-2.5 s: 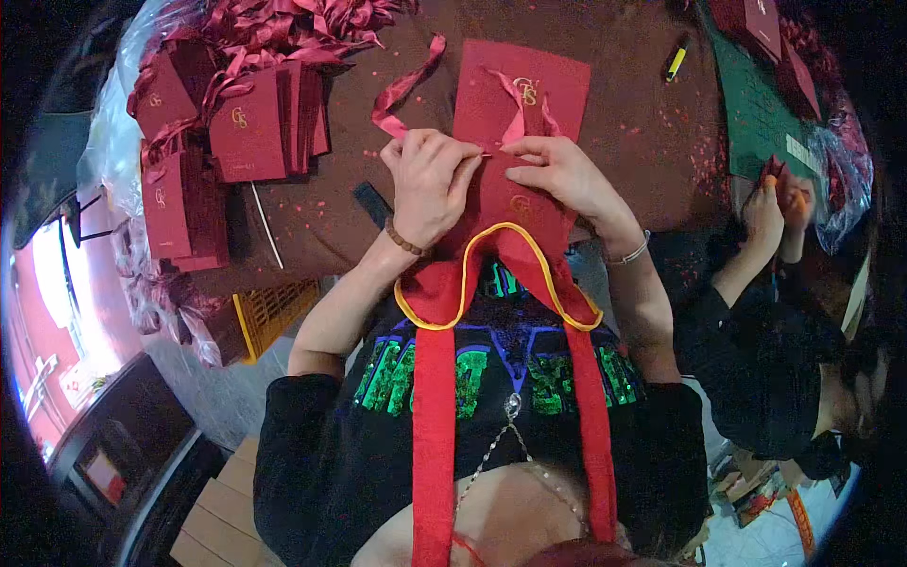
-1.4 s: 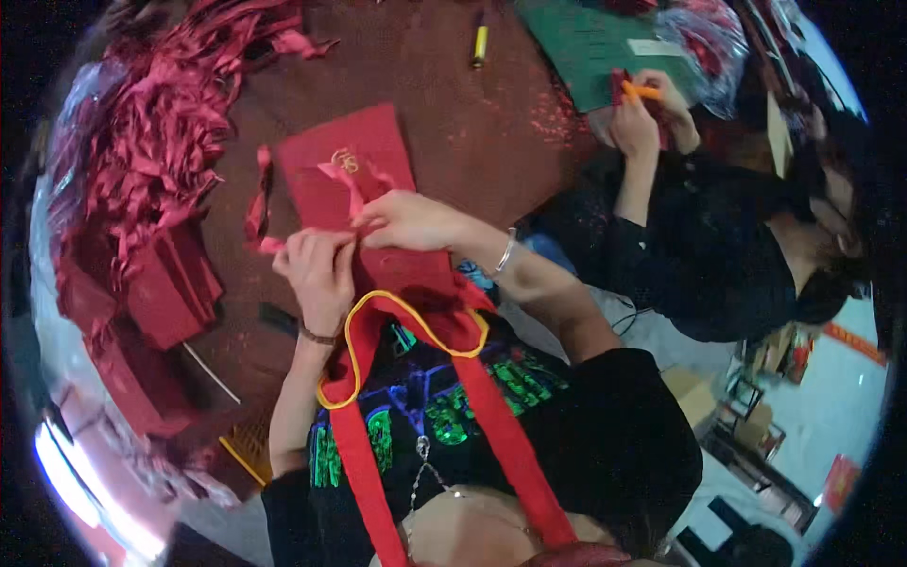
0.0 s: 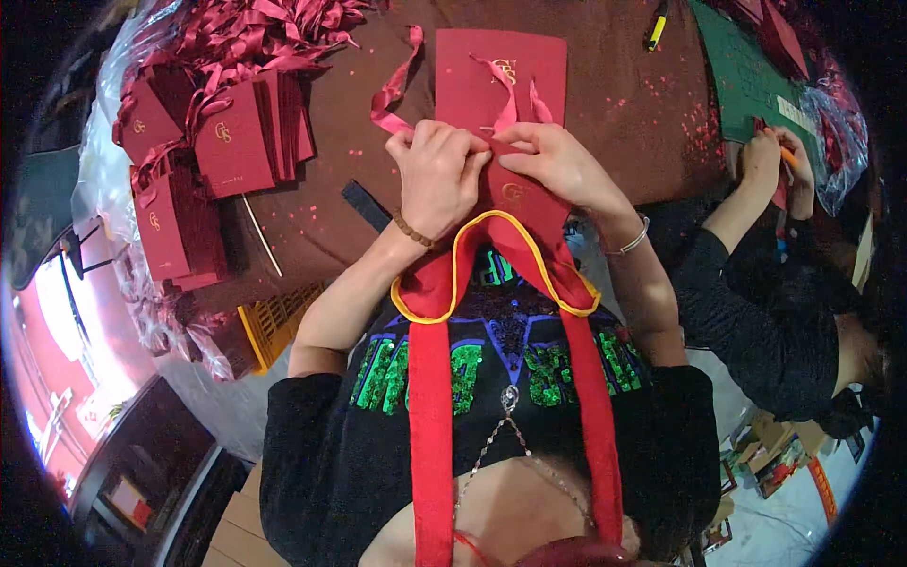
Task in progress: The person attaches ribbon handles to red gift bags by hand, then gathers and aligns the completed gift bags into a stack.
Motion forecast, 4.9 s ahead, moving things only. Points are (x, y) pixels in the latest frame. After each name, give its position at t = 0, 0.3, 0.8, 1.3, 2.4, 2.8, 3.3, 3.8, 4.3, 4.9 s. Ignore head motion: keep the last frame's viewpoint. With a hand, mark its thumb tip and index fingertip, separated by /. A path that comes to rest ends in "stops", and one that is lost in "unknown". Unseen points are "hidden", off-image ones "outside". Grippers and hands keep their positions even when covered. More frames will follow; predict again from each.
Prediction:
red gift bag with gold logo: (510, 196) (517, 197) (506, 195) (508, 196) (508, 198) (508, 199) (509, 200) (509, 203) (505, 204) (481, 207)
left hand: (484, 156)/(477, 150) (485, 162)/(487, 151) (467, 148)/(462, 144) (485, 159)/(479, 150) (462, 161)/(460, 148) (482, 161)/(479, 156) (480, 166)/(475, 162) (483, 168)/(479, 166) (480, 174)/(485, 161) (465, 142)/(460, 141)
right hand: (504, 161)/(493, 142) (508, 161)/(499, 143) (506, 160)/(496, 144) (508, 160)/(494, 144) (508, 163)/(501, 148) (506, 167)/(495, 152) (505, 166)/(495, 148) (508, 166)/(495, 151) (499, 172)/(488, 154) (492, 192)/(496, 170)

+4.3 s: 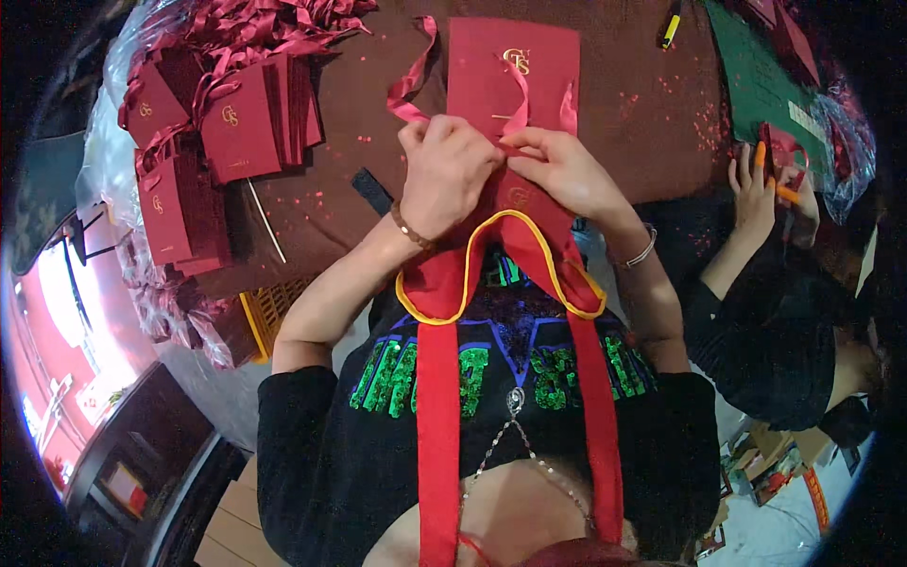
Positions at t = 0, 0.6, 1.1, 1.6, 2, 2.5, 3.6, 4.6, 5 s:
red gift bag with gold logo: (516, 196) (491, 198) (484, 205) (498, 188) (512, 192) (515, 179) (530, 197) (484, 197) (480, 199)
red satin ribbon: (401, 91) (407, 85) (429, 73) (417, 82) (434, 145) (418, 167) (431, 167) (448, 221) (437, 227)
left hand: (491, 164)/(497, 151) (477, 131)/(472, 131) (491, 139)/(485, 142) (472, 151)/(469, 143) (436, 59)/(417, 52) (402, 71)/(398, 55) (519, 171)/(517, 165) (515, 130)/(509, 127) (511, 156)/(501, 157)
right hand: (510, 163)/(499, 145) (503, 182)/(508, 161) (500, 196)/(499, 175) (530, 183)/(540, 156) (566, 195)/(572, 171) (564, 167)/(565, 149) (542, 171)/(537, 145) (538, 177)/(542, 151) (528, 182)/(531, 164)

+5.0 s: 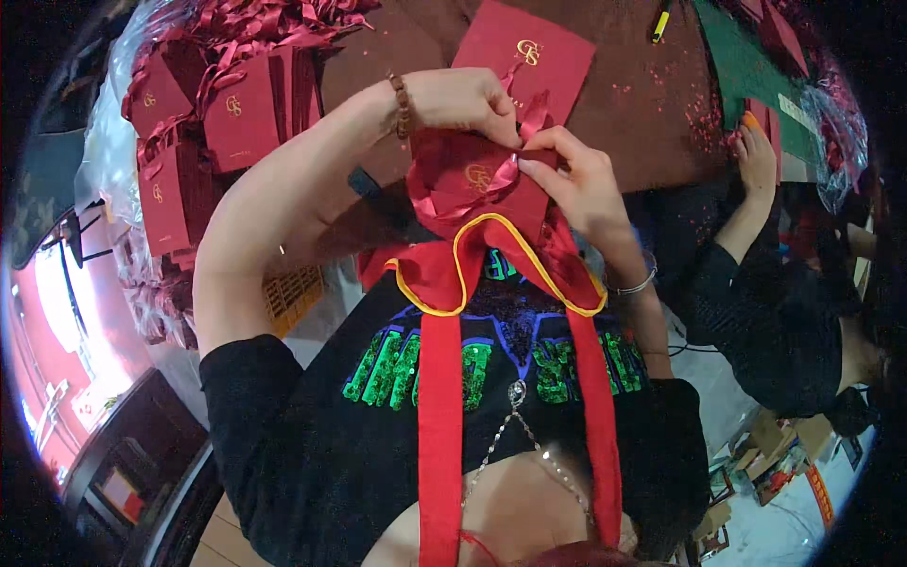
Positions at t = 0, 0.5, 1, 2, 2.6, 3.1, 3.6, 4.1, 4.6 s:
red gift bag with gold logo: (479, 184) (479, 185) (479, 182) (479, 180) (462, 181) (479, 132) (401, 141) (239, 120) (240, 124)
red satin ribbon: (437, 213) (440, 197) (434, 191) (432, 190) (463, 137) (505, 86) (452, 83) (223, 79) (220, 87)
left hand: (509, 142)/(499, 144) (517, 131)/(510, 139) (493, 60)/(488, 86) (483, 101)/(502, 81) (483, 14)/(485, 28) (451, 110)/(460, 71) (380, 172)/(383, 89) (284, 94)/(249, 70) (395, 20)/outside
right hand: (525, 167)/(528, 150) (527, 167)/(535, 148) (522, 169)/(530, 149) (518, 167)/(530, 144) (499, 183)/(512, 130) (529, 129)/(556, 91) (510, 92)/(518, 60) (572, 61)/(571, 48) (510, 61)/(541, 24)

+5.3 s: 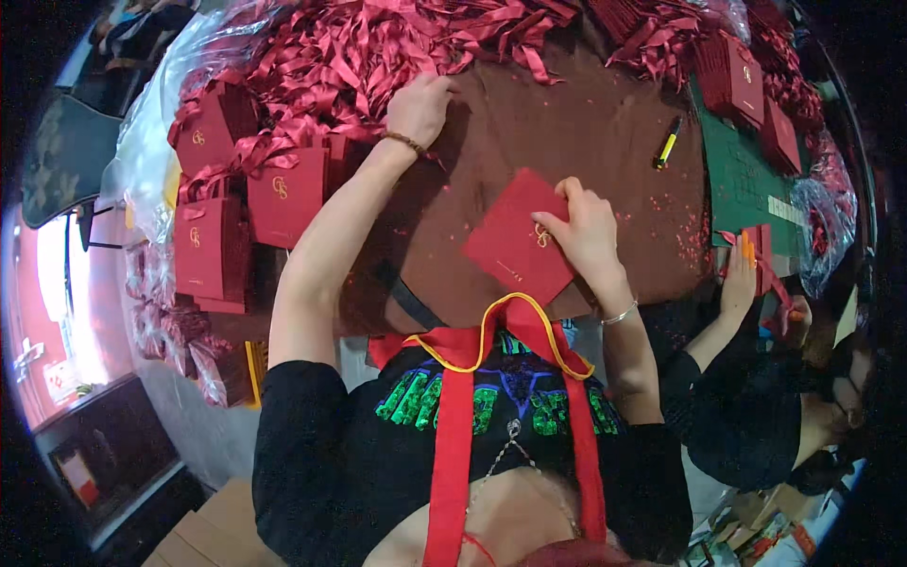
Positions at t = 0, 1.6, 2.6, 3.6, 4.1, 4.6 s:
red gift bag with gold logo: (527, 238) (514, 272) (509, 279) (478, 290) (496, 289) (504, 276)
red satin ribbon: (428, 64) (436, 172) (438, 169) (427, 248) (461, 270) (433, 224)
left hand: (442, 97)/(452, 82) (497, 243)/(490, 241) (496, 251)/(492, 241) (483, 186)/(473, 184) (477, 220)/(469, 209) (413, 166)/(408, 160)
right hand: (538, 213)/(561, 193) (520, 245)/(516, 222) (514, 260)/(510, 238) (496, 284)/(497, 260) (546, 289)/(551, 265) (544, 262)/(549, 241)

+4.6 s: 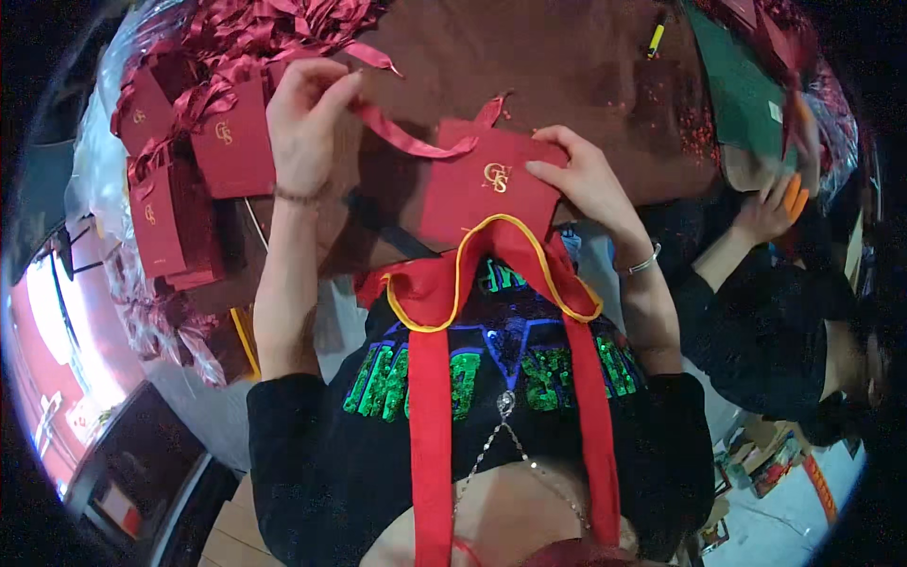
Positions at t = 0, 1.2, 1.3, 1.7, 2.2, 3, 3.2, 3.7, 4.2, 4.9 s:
red gift bag with gold logo: (489, 189) (517, 195) (521, 197) (517, 199) (511, 201) (506, 207) (507, 208) (508, 193) (511, 177) (500, 174)
red satin ribbon: (393, 136) (416, 154) (419, 154) (416, 155) (416, 155) (419, 165) (427, 161) (452, 151) (414, 142) (418, 93)
left hand: (357, 75)/(351, 70) (509, 170)/(510, 163) (513, 171)/(513, 166) (504, 177)/(505, 171) (506, 174)/(511, 165) (503, 169)/(502, 158) (504, 168)/(509, 153) (404, 150)/(411, 131) (318, 143)/(322, 132) (286, 112)/(270, 96)
right hand: (533, 167)/(536, 143) (526, 178)/(524, 152) (526, 179)/(524, 153) (522, 183)/(521, 159) (519, 176)/(514, 156) (519, 197)/(526, 174) (523, 195)/(528, 173) (549, 177)/(554, 156) (560, 168)/(566, 146) (545, 158)/(552, 136)

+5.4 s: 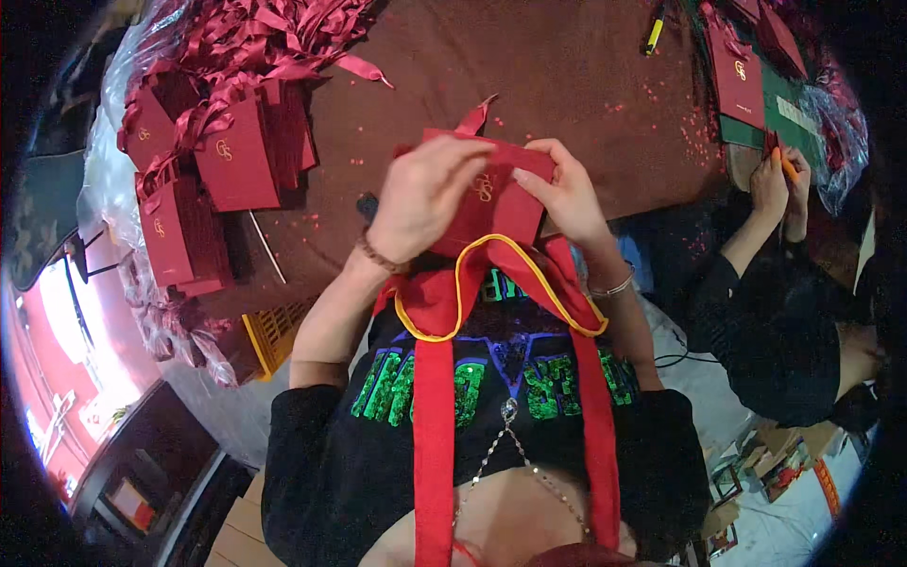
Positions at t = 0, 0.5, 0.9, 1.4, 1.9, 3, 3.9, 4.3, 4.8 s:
red gift bag with gold logo: (489, 196) (501, 212) (505, 210) (501, 207) (498, 198) (498, 210) (505, 211) stops
red satin ribbon: (405, 150) (397, 160) (402, 158) (402, 171) (400, 150) (392, 165) (399, 170) stops
left hand: (478, 167)/(485, 152) (489, 185)/(485, 182) (493, 181)/(484, 182) (485, 198)/(480, 190) (490, 167)/(483, 165) (481, 182)/(481, 176) (494, 185)/(489, 177) (498, 195)/(492, 188) (499, 198)/(496, 191)
right hand: (517, 175)/(520, 152) (511, 187)/(514, 164) (510, 184)/(513, 161) (508, 179)/(508, 168) (508, 170)/(505, 158) (515, 177)/(507, 163) (514, 188)/(511, 167) (515, 193)/(516, 173) (516, 199)/(516, 178)

